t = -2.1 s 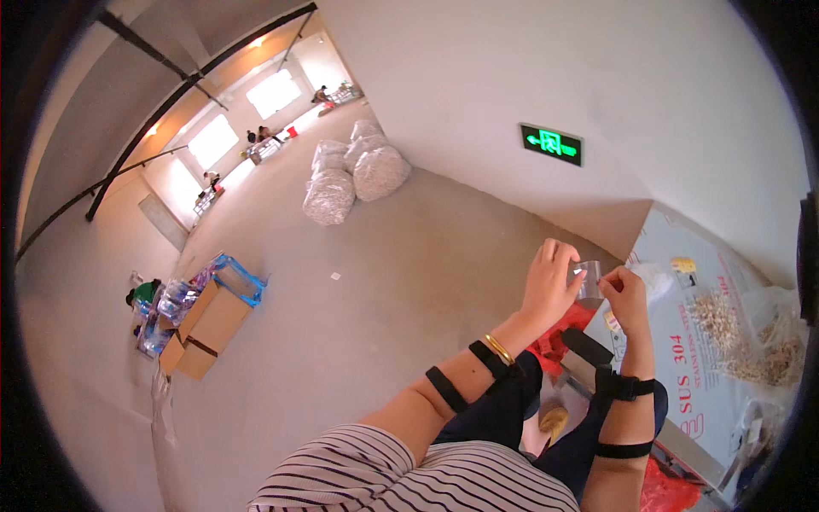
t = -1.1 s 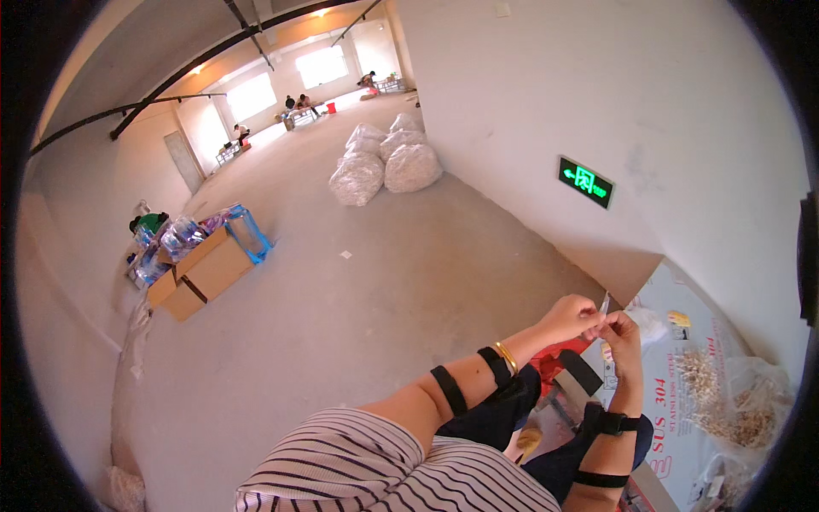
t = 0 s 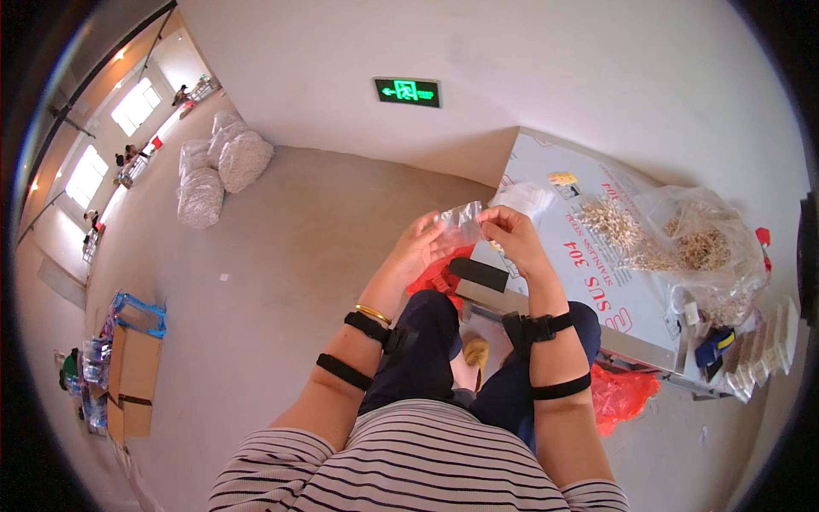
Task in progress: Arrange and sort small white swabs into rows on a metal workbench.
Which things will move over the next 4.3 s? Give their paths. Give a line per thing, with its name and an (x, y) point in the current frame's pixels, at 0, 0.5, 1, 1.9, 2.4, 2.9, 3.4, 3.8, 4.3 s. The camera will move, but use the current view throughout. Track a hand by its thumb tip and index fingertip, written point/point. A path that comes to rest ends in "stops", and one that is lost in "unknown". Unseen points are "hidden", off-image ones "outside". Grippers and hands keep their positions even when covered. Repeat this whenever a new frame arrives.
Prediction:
small clear plastic bag: (461, 224) (467, 228) (464, 242) (443, 267) (452, 267) (467, 272) (460, 266) stops
left hand: (441, 221)/(441, 212) (473, 246)/(458, 191) (468, 258)/(469, 219) (445, 278)/(449, 257) (452, 280)/(463, 255) (467, 285)/(481, 260) (459, 292)/(460, 262) (403, 315)/(402, 293) (409, 321)/(409, 301)
right hand: (484, 226)/(480, 220) (483, 233)/(472, 224) (471, 245)/(467, 238) (497, 231)/(498, 234) (496, 229)/(497, 233) (493, 232)/(495, 235) (504, 233)/(506, 236) (509, 250)/(511, 252) (529, 283)/(523, 277)

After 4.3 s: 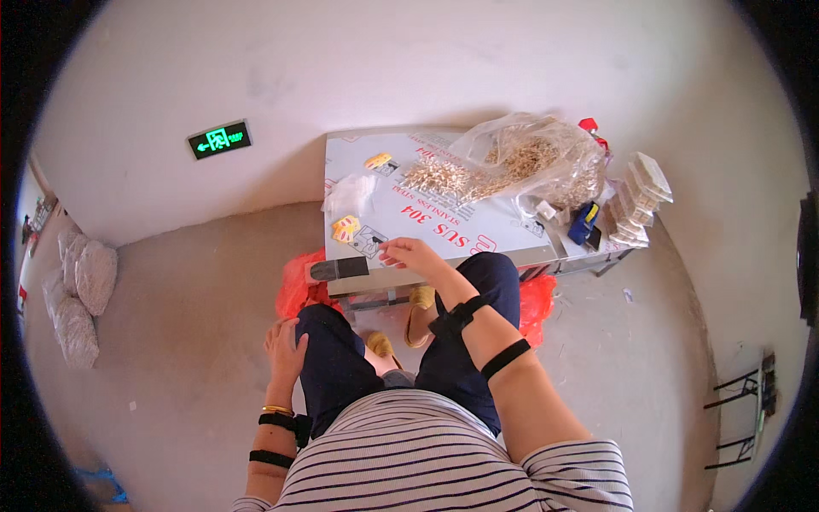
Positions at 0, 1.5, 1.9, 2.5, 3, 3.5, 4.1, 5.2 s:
small bunch of cotton swabs: hidden hidden hidden hidden (438, 185) (438, 193) (424, 210) (420, 222)
left hand: (304, 338)/(295, 321) (328, 315)/(324, 305) (373, 278)/(364, 257) (415, 250)/(411, 230) (406, 252)/(401, 231) (405, 252)/(400, 229) unknown
right hand: (386, 248)/(378, 247) (420, 281)/(411, 285) (417, 270)/(409, 275) (451, 217)/(454, 218) (432, 194)/(438, 171) (440, 203)/(436, 190) (430, 211)/(422, 201) (432, 220)/(427, 213)

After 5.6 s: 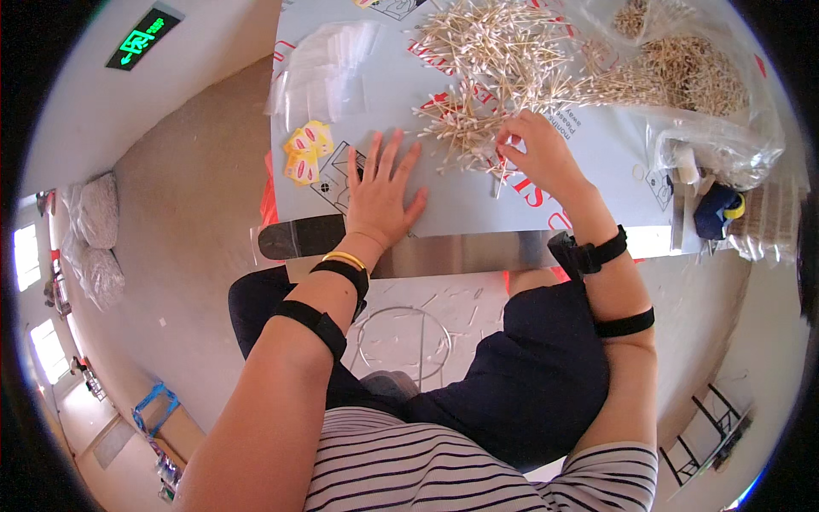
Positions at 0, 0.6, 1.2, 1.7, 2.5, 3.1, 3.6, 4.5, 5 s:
small bunch of cotton swabs: (468, 128) (465, 124) (451, 127) (455, 131) (459, 135) (459, 135) (459, 135) (475, 134) (484, 136)
left hand: (422, 190)/(417, 143) (418, 190)/(414, 144) (416, 191)/(414, 144) (416, 189)/(412, 144) (413, 193)/(416, 151) (413, 194)/(411, 155) (413, 193)/(405, 153) (448, 156)/(448, 96) (438, 133)/(443, 118)
right hand: (504, 148)/(506, 139) (502, 138)/(505, 124) (488, 128)/(483, 113) (502, 157)/(503, 144) (505, 156)/(507, 138) (525, 127)/(532, 128) (544, 118)/(552, 126) stops

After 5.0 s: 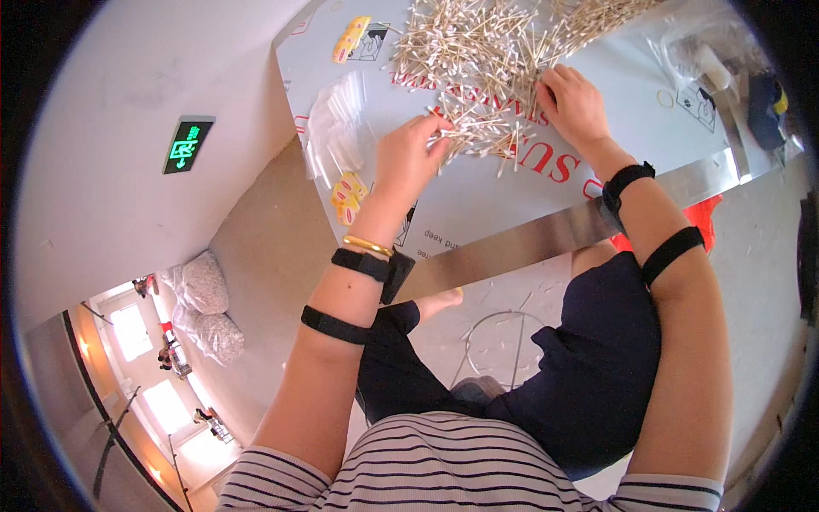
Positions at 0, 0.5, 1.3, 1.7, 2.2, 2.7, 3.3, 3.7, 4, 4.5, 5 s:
small bunch of cotton swabs: (479, 132) (473, 137) (463, 142) (472, 141) (484, 140) (484, 140) (484, 140) (484, 140) (484, 140) (473, 142) (462, 154)
left hand: (446, 144)/(445, 129) (495, 178)/(468, 127) (528, 152)/(518, 114) (498, 143)/(490, 128) (493, 121)/(494, 114) (491, 118)/(487, 112) (676, 131)/(671, 110) (525, 125)/(528, 111) (449, 173)/(435, 150) (490, 197)/(447, 140) (466, 189)/(417, 133)
right hand: (538, 83)/(549, 87) (537, 82)/(547, 85) (537, 83)/(546, 86) (537, 82)/(548, 85) (536, 82)/(545, 85) (535, 82)/(544, 86) (529, 94)/(533, 92) (522, 87)/(529, 87) (537, 83)/(547, 87) stops

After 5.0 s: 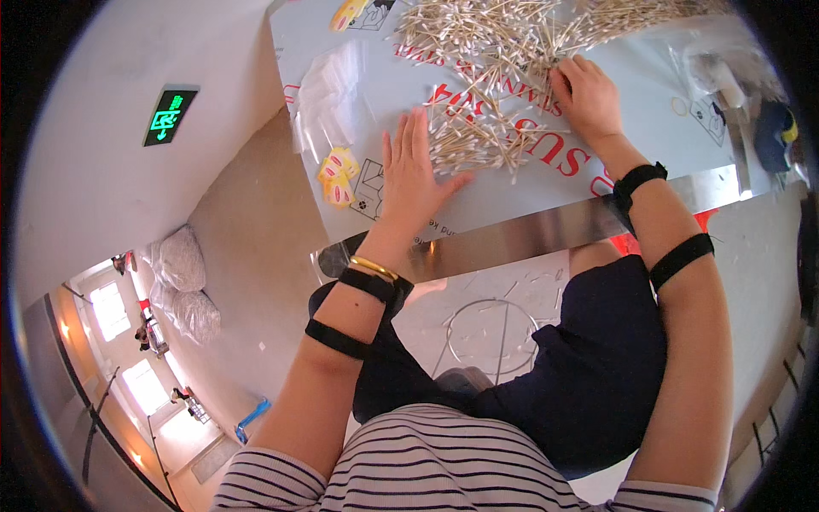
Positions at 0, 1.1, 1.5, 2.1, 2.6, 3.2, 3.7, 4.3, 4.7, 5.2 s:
single cotton swab: hidden hidden (439, 130) (403, 173) (533, 272) (374, 353) (404, 328) (432, 175) (442, 170) hidden
left hand: (467, 173)/(420, 110) (463, 143)/(457, 139) (440, 130)/(437, 125) (391, 187)/(388, 171) (520, 297)/(498, 264) (370, 350)/(363, 339) (401, 343)/(397, 329) (444, 194)/(423, 169) (436, 182)/(427, 173) (470, 188)/(473, 162)
right hand: (553, 71)/(563, 74) (554, 72)/(565, 75) (553, 72)/(564, 75) (565, 66)/(568, 75) (569, 259)/(565, 250) (760, 296)/(761, 285) unknown

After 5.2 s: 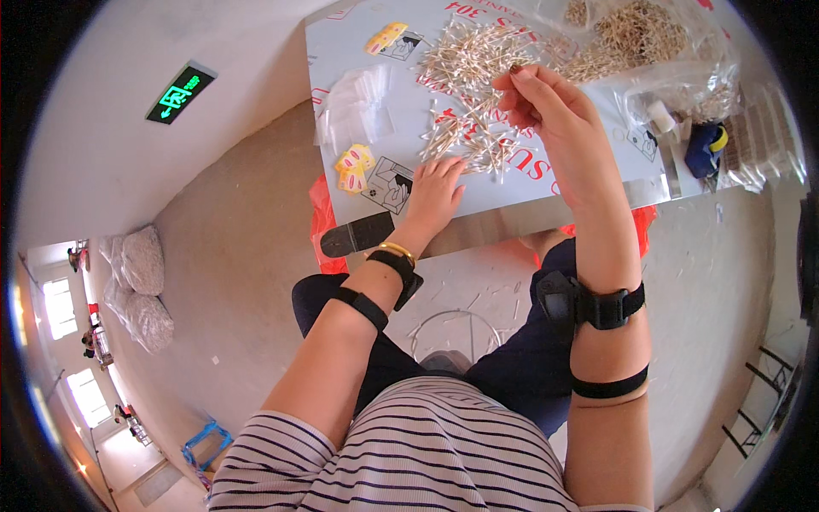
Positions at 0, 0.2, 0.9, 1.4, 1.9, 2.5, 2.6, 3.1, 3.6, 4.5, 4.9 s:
small bunch of cotton swabs: (470, 141) (471, 147) (467, 159) (467, 159) (467, 159) (467, 159) (467, 159) (467, 159) (467, 159) (467, 148) (472, 147)
single cotton swab: hidden hidden (426, 151) (414, 156) (389, 154) (382, 159) (382, 165) (368, 165) (421, 176) hidden hidden
left hand: (461, 187)/(465, 167) (454, 179)/(458, 162) (420, 151)/(417, 147) (398, 161)/(389, 150) (376, 164)/(376, 140) (343, 156)/(360, 141) (344, 157)/(361, 143) (363, 166)/(373, 154) (413, 181)/(411, 180) (449, 185)/(440, 178) (446, 173)/(438, 164)
right hand: (522, 70)/(492, 83) (523, 73)/(494, 86) (511, 76)/(490, 85) (451, 137)/(449, 137) (426, 142)/(420, 157) (413, 149)/(414, 183) (411, 154)/(412, 187) (404, 153)/(409, 191) (520, 61)/(481, 73) (506, 70)/(474, 85) (496, 77)/(467, 87)

